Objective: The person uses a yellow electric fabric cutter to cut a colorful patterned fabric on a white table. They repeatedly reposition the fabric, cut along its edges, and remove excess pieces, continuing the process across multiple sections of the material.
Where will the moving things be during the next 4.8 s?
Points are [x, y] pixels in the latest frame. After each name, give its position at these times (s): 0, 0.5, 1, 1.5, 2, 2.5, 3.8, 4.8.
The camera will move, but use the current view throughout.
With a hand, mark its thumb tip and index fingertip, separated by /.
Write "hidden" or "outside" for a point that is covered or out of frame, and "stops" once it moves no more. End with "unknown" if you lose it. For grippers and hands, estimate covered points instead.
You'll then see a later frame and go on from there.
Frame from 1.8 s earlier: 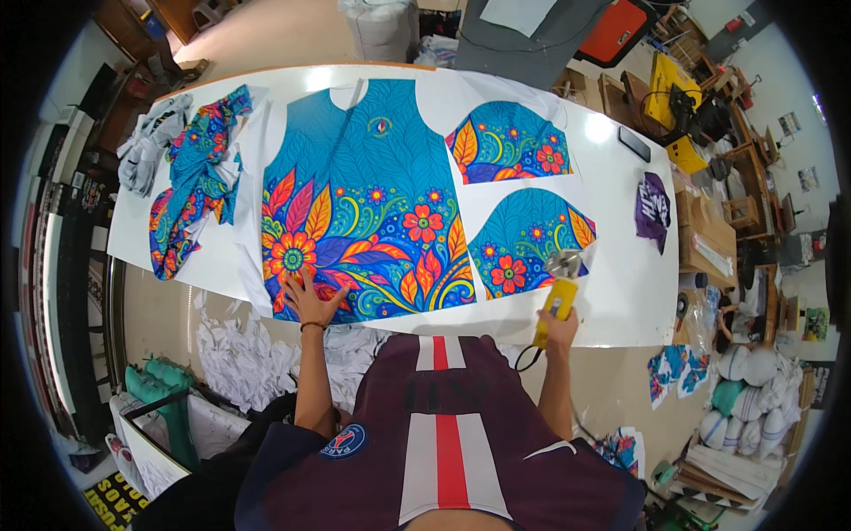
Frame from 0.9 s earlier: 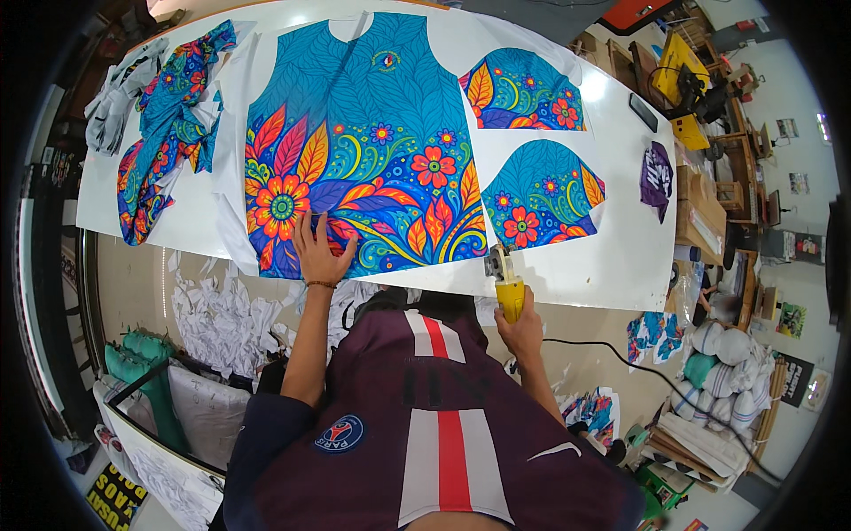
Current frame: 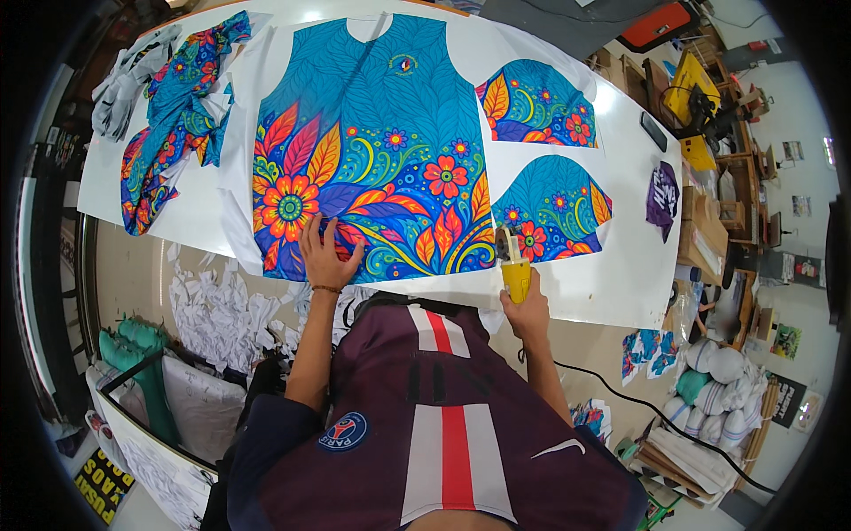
yellow electric fabric cutter: [515, 271] [512, 216] [506, 153] [496, 103] [528, 127] [599, 156] [511, 183] [500, 151]
teal floral shirt front panel: [371, 157] [371, 153] [369, 150] [365, 151] [366, 152] [366, 140] [370, 156] [361, 157]
left hand: [359, 242]/[333, 220] [359, 243]/[334, 221] [357, 244]/[333, 223] [356, 246]/[333, 226] [351, 244]/[326, 222] [398, 212]/[390, 183] [377, 214]/[349, 180] [377, 216]/[351, 182]
right hand: [506, 293]/[530, 267] [503, 239]/[528, 214] [497, 173]/[520, 154] [488, 126]/[512, 110] [527, 141]/[526, 140] [592, 163]/[593, 159] [510, 210]/[532, 190] [499, 178]/[520, 157]

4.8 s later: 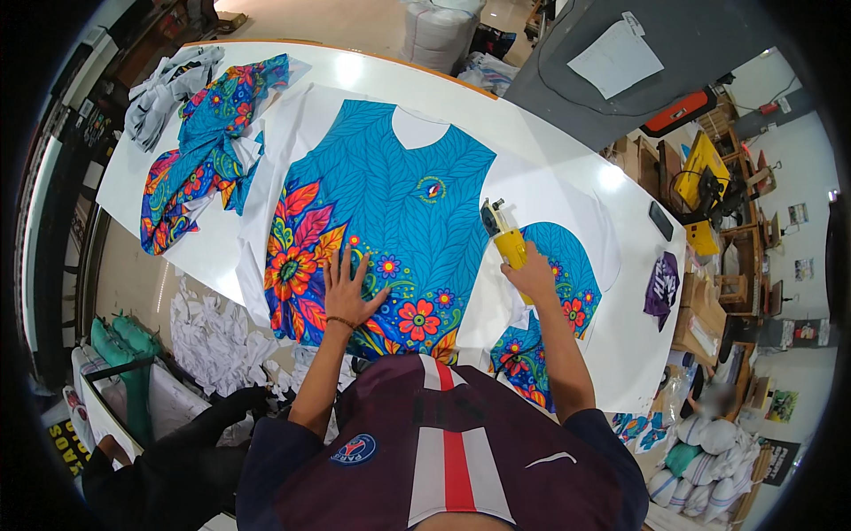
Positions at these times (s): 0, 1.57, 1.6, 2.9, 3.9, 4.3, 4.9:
yellow electric fabric cutter: [508, 242] [567, 206] [570, 212] [517, 303] [523, 311] [532, 338] [503, 386]
teal floral shirt front panel: [379, 232] [360, 229] [354, 230] [388, 249] [397, 230] [401, 229] [393, 248]
white fabric with floral sleeve prints: [558, 281] [557, 281] [554, 285] [572, 308] stops
left hand: [386, 290]/[366, 255] [332, 283]/[319, 241] [321, 281]/[309, 239] [444, 163]/[413, 137] [318, 124]/[295, 97] [355, 304]/[340, 261] [379, 317]/[366, 276]
right hand: [504, 268]/[526, 248] [550, 212]/[558, 214] [557, 219]/[564, 220] [507, 323]/[514, 312] [509, 328]/[518, 318] [518, 353]/[526, 349] [488, 408]/[515, 398]

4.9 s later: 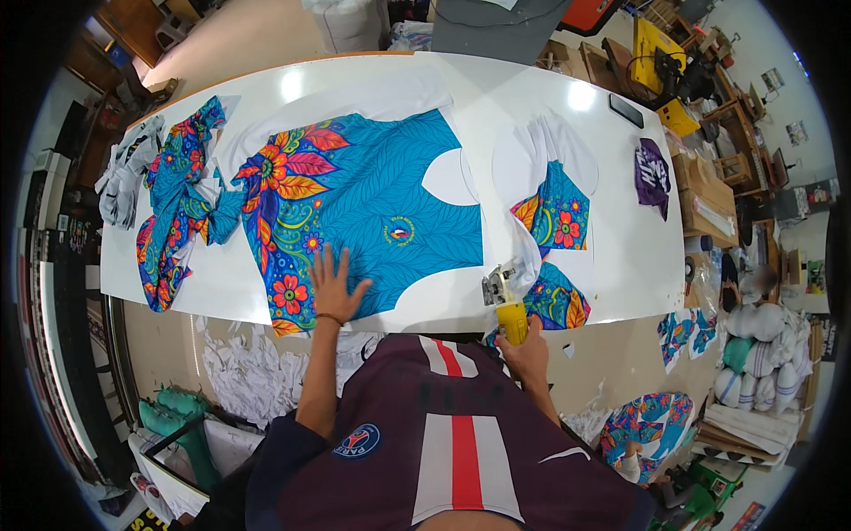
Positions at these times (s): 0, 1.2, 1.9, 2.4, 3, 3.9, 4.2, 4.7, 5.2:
yellow electric fabric cutter: [509, 312] [506, 269] [504, 213] [528, 265] [522, 233] [503, 229] [491, 230] [477, 223] [464, 220]
teal floral shirt front panel: [359, 215] [351, 216] [348, 219] [352, 230] stops
left hand: [368, 283]/[344, 249] [384, 293]/[365, 272] [385, 290]/[354, 265] [367, 332]/[314, 295] [379, 316]/[353, 299] [365, 304]/[343, 291] [367, 303]/[346, 290] [367, 304]/[348, 291] [373, 299]/[355, 284]
right hand: [501, 339]/[527, 321] [498, 296]/[523, 268] [497, 240]/[520, 217] [535, 294]/[541, 265] [535, 252]/[533, 220] [518, 247]/[515, 213] [506, 251]/[507, 218] [486, 248]/[494, 218] [472, 242]/[487, 219]

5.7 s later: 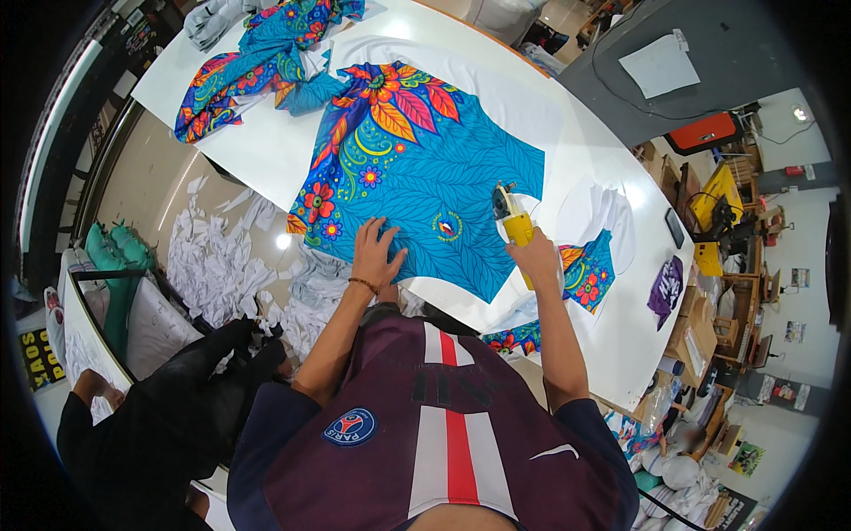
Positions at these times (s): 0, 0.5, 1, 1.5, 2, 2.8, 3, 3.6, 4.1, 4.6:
yellow electric fabric cutter: [516, 226] [524, 234] [557, 284] [550, 300] [506, 306] [493, 273] [497, 269] [513, 251] [531, 242] [540, 245]
teal floral shirt front panel: [418, 179] [421, 178] [422, 198] [429, 191] [423, 180] [419, 175] stops
left hand: [402, 251]/[397, 228] [408, 265]/[398, 232] [465, 311]/[468, 284] [469, 254]/[464, 250] [424, 224]/[424, 216] [417, 229]/[418, 218] [422, 231]/[420, 219] [424, 233]/[422, 221] [426, 233]/[425, 222] [421, 214]/[425, 193]
right hand: [510, 247]/[532, 238] [521, 258]/[538, 241] [557, 308]/[572, 291] [544, 324]/[564, 313] [491, 327]/[515, 320] [472, 278]/[490, 290] [476, 273]/[495, 286] [491, 254]/[508, 270] [509, 240]/[518, 259] [531, 234]/[528, 244]

